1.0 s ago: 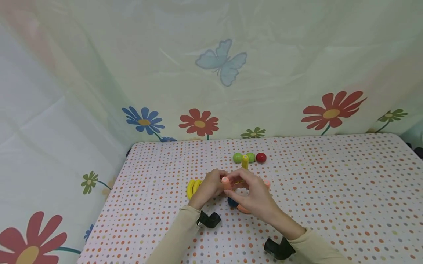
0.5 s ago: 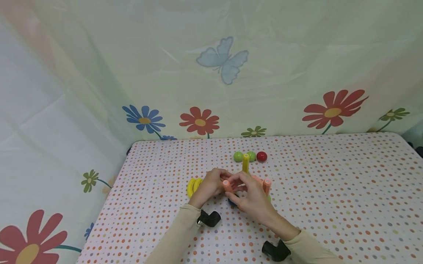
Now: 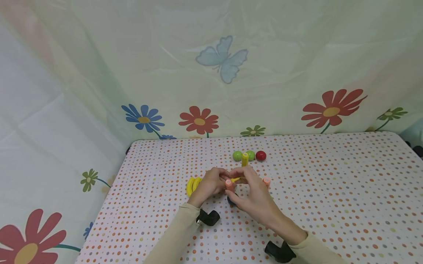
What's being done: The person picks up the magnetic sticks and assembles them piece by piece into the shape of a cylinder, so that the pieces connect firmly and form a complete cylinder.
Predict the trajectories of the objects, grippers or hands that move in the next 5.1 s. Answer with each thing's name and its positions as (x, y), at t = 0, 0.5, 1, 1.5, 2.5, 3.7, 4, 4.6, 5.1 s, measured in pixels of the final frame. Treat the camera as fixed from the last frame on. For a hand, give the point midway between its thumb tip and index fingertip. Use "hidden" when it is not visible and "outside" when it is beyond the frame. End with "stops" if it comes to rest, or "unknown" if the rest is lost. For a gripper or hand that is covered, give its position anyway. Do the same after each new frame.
red magnetic ball: (261, 155) (261, 155) (261, 155) (261, 155) (268, 162) (247, 148) stops
right hand: (239, 183) (268, 181) (271, 189) (283, 164) (275, 162) (253, 154) (252, 155) (251, 149) (260, 153)

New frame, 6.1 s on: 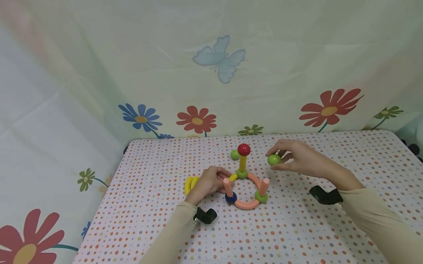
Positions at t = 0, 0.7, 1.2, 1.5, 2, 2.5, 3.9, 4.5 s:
green magnetic ball: (274, 160) (269, 178) stops
left hand: (241, 181) (241, 181) (241, 181) (241, 181) (241, 181) (241, 181) (240, 154) (242, 160)
right hand: (278, 164) (273, 187) (272, 183) (273, 184) (274, 180) (272, 184) (272, 199) (270, 201)

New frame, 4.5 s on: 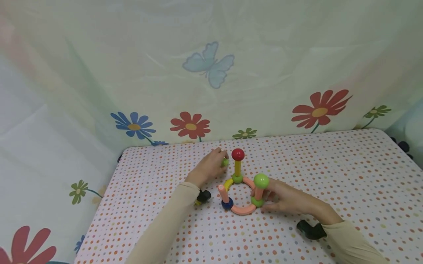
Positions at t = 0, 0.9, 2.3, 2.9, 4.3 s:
green magnetic ball: (225, 162) (218, 184) (221, 183) stops
curved yellow magnetic stick: (194, 185) (194, 185) (194, 185) (194, 185) (205, 190)
left hand: (237, 164) (233, 189) (238, 202) (238, 202) (215, 191)
right hand: (266, 204) (266, 203) (266, 198) (266, 198) (246, 157)

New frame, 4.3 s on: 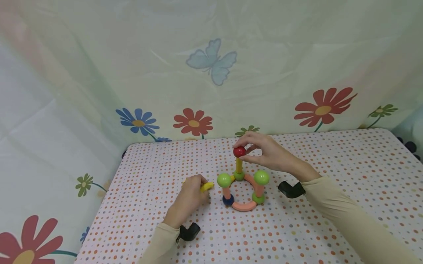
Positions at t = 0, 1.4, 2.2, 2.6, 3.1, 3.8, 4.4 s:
curved yellow magnetic stick: (206, 187) (225, 160) stops
left hand: (217, 188) (237, 155) (231, 157) (236, 192) (242, 198) stops
right hand: (247, 155) (248, 154) (273, 162) (267, 171) (245, 171) stops

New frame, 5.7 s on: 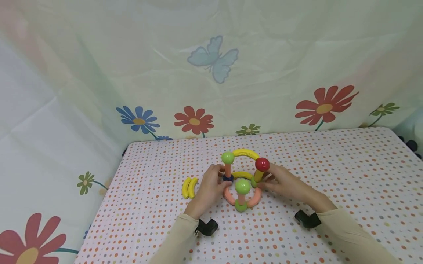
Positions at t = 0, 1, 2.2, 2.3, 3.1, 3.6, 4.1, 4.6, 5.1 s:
red magnetic ball: (262, 164) (257, 183) stops
green magnetic ball: (243, 186) (223, 179) (223, 179) (223, 179) (223, 179) (223, 179) (223, 179) (222, 177) (220, 176)
green magnetic ball: (227, 158) (239, 154) stops
curved yellow magnetic stick: (246, 153) (255, 161) stops
curved yellow magnetic stick: (192, 188) (192, 188) (199, 187) (199, 187) (217, 159) (222, 157) (221, 160) (222, 157) (223, 156)
straight pink magnetic stick: (228, 170) (238, 166) stops
left hand: (239, 176) (242, 173) (210, 188) (209, 189) (231, 159) (237, 157) stops
right hand: (266, 182) (272, 186) (246, 157) (246, 156) (246, 155) (246, 155) (240, 162) (229, 182) (228, 181)

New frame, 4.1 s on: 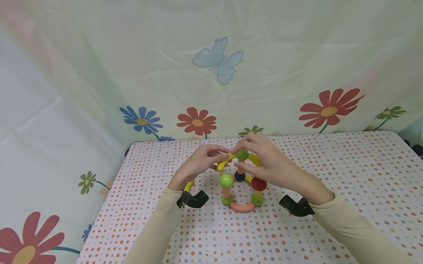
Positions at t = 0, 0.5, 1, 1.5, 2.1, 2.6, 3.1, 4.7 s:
red magnetic ball: (259, 184) (259, 184) (259, 184) (259, 184) (259, 183) (258, 183) (259, 182) (249, 188)
green magnetic ball: (226, 180) (225, 179) (223, 177) (224, 177) (224, 177) (222, 179) (223, 178) (227, 162)
green magnetic ball: (242, 154) (243, 153) (243, 153) (243, 153) (243, 153) (241, 153) (241, 153) (261, 158)
curved yellow magnetic stick: (256, 160) (256, 160) (256, 160) (256, 160) (259, 163) (257, 163) (258, 162) (243, 153)
curved yellow magnetic stick: (225, 161) (225, 158) (227, 157) (227, 158) (227, 159) (225, 159) (225, 159) (265, 176)
straight pink magnetic stick: (240, 169) (240, 169) (240, 169) (240, 169) (242, 166) (240, 166) (240, 166) (257, 171)
left hand: (239, 155) (238, 155) (239, 155) (233, 153) (250, 169) (252, 171) (227, 179) (239, 183)
right hand: (244, 163) (232, 183) (232, 182) (255, 157) (259, 156) (256, 155) (269, 161) unknown

